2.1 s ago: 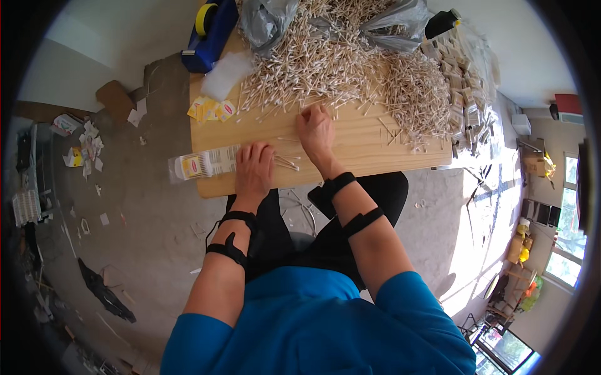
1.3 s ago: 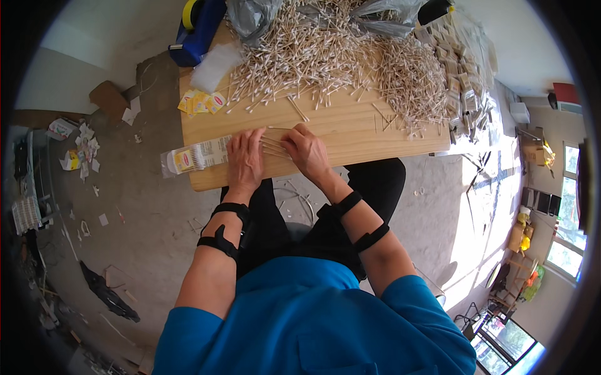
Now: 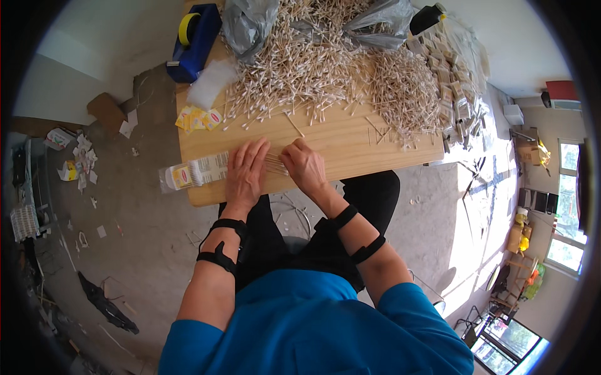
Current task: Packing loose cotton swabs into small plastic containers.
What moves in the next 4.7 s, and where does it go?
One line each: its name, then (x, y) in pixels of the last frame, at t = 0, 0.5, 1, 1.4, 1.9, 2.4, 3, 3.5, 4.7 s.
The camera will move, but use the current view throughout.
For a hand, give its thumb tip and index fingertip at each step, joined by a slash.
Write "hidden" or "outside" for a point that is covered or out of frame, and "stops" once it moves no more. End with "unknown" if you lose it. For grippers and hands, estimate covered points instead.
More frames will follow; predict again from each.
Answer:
right hand: (284, 154)/(287, 153) (282, 118)/(285, 117) (290, 142)/(292, 137) (320, 130)/(323, 120) (320, 130)/(319, 125) (308, 145)/(308, 140) (277, 159)/(280, 158) (270, 134)/(273, 132) (277, 146)/(281, 144)

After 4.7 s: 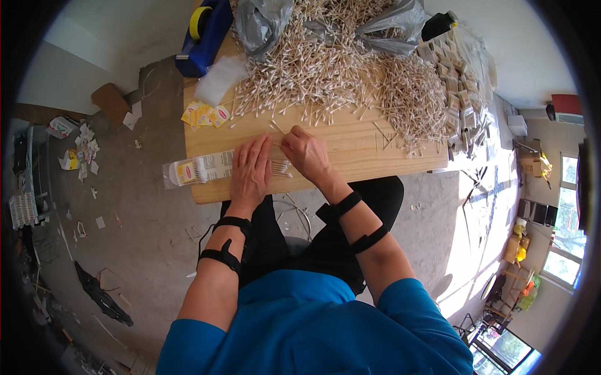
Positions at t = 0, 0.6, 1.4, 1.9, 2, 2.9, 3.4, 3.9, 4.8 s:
left hand: (269, 163)/(268, 138) (269, 163)/(271, 144) (268, 163)/(270, 150) (268, 161)/(270, 139) (268, 162)/(271, 141) (278, 172)/(264, 131) (275, 154)/(263, 130) stops
right hand: (284, 146)/(288, 145) (287, 146)/(291, 146) (303, 136)/(308, 138) (293, 142)/(296, 141) (298, 125)/(302, 126) (303, 153)/(302, 146) (295, 151)/(295, 139) (295, 150)/(301, 138) (291, 156)/(296, 141)

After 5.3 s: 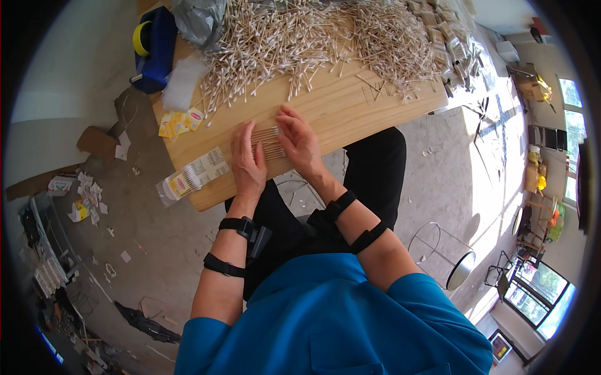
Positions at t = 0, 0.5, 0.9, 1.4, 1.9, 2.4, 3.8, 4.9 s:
small bunch of wooden cotton swabs: (267, 143) (268, 144) (269, 145) (268, 144) (270, 146) (266, 148) (267, 147) (220, 159)
left hand: (258, 143)/(252, 121) (260, 145)/(256, 123) (262, 142)/(255, 124) (260, 137)/(254, 124) (268, 160)/(262, 131) (270, 166)/(248, 130) (251, 135)/(234, 117) (208, 152)/(199, 137)
right hand: (279, 139)/(275, 120) (282, 141)/(276, 120) (281, 135)/(276, 122) (282, 132)/(276, 123) (281, 140)/(277, 118) (276, 160)/(278, 127) (287, 132)/(287, 110) (231, 143)/(222, 130)

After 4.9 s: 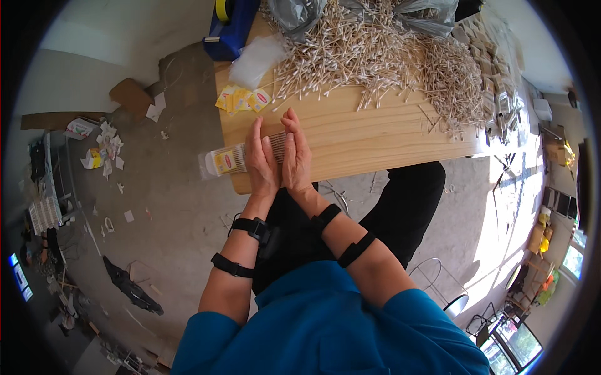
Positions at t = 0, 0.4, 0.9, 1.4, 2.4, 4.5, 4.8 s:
small bunch of wooden cotton swabs: (276, 147) (262, 150) (266, 149) stops
left hand: (266, 137)/(259, 119) (265, 180)/(244, 155) (279, 179)/(250, 138) (267, 188)/(263, 170) (274, 193)/(276, 179) (275, 183)/(268, 161) (275, 184)/(270, 161)
right hand: (292, 134)/(286, 120) (272, 167)/(269, 134) (274, 158)/(271, 131) (280, 147)/(282, 146) (283, 144)/(284, 142) (280, 146)/(285, 144) (283, 146)/(288, 145)

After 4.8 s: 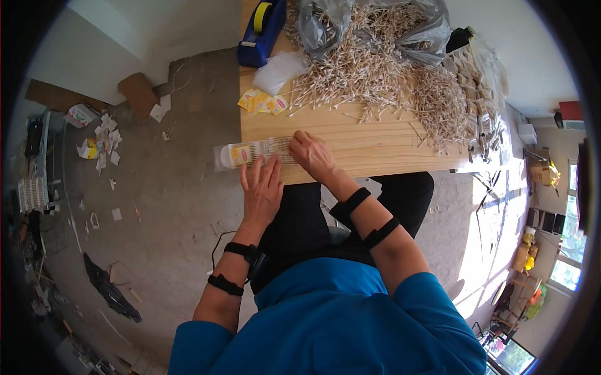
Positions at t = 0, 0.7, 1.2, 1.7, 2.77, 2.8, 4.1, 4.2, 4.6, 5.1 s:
small bunch of wooden cotton swabs: (278, 150) (283, 150) (270, 152) (266, 153) (269, 151) (269, 151) (276, 150) (276, 150) (274, 151) (269, 152)
left hand: (281, 184)/(279, 161) (277, 167)/(273, 129) (258, 167)/(245, 145) (251, 178)/(239, 155) (268, 183)/(253, 153) (271, 184)/(256, 154) unknown
right hand: (292, 150)/(296, 149) (293, 164)/(296, 130) (281, 157)/(277, 134) (278, 164)/(270, 142) (276, 162)/(276, 134) (276, 162)/(276, 135) (284, 161)/(281, 139) (283, 161)/(281, 139) (283, 168)/(277, 144) (285, 165)/(278, 145)

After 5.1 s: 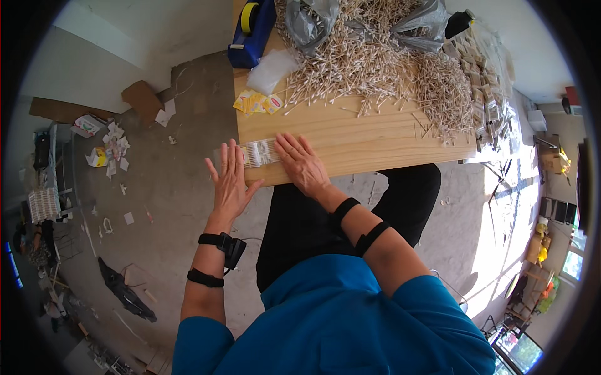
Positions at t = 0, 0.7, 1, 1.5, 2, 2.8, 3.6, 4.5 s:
small bunch of wooden cotton swabs: (269, 151) (268, 151) (264, 151) (260, 154) (268, 152) (256, 154) stops
right hand: (286, 163)/(278, 143) (285, 165)/(276, 143) (277, 165)/(268, 143) (270, 164)/(263, 143) (283, 136)/(277, 124) (274, 140)/(267, 129) (262, 145)/(257, 132) (262, 151)/(259, 133)

